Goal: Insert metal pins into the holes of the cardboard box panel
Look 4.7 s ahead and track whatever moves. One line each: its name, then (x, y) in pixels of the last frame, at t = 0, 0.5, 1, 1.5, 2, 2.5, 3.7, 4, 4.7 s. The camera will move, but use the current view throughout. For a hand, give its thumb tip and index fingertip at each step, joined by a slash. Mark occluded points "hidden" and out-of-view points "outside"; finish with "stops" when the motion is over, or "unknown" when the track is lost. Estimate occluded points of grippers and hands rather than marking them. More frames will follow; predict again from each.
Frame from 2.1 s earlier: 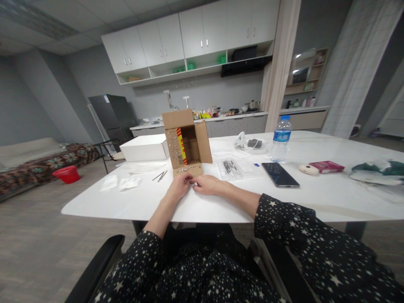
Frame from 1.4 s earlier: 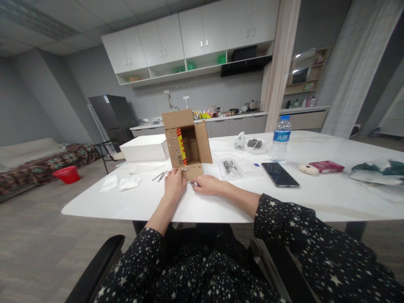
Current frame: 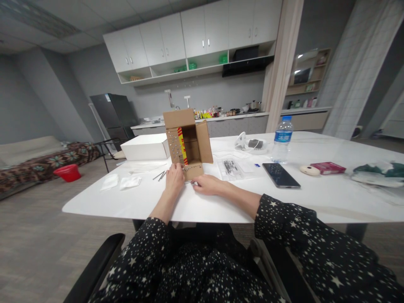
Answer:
thin metal pin: hidden hidden hidden hidden (173, 159) (197, 171) (193, 172) stops
left hand: (179, 172)/(182, 167) (180, 170)/(180, 169) (179, 169)/(180, 169) (180, 169)/(181, 169) (173, 163)/(173, 160) (195, 172)/(198, 171) (192, 173)/(196, 171) stops

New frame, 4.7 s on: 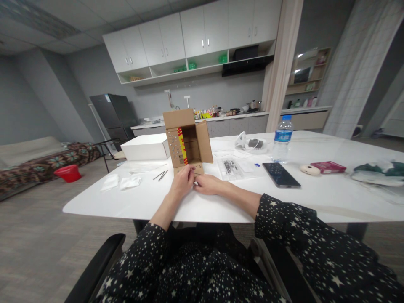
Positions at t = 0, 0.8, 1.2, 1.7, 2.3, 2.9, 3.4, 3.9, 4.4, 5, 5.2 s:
right hand: (196, 186)/(195, 186) (196, 186)/(195, 186) (196, 186)/(194, 184) (196, 186)/(196, 184) (196, 186)/(193, 177) (196, 186)/(192, 175) (195, 186)/(192, 176) (196, 186)/(192, 185) stops

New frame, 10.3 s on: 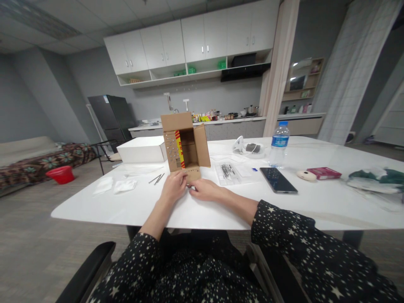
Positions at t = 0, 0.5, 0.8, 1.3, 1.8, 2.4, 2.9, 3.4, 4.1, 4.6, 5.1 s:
left hand: (184, 179)/(188, 177) (185, 180)/(188, 176) (184, 179)/(187, 176) (177, 178)/(178, 174) (179, 176)/(180, 175) (179, 170)/(180, 170) (189, 179)/(191, 179) (188, 183)/(191, 184) (183, 178)/(185, 176) (179, 177)/(181, 173) (176, 177)/(178, 173)

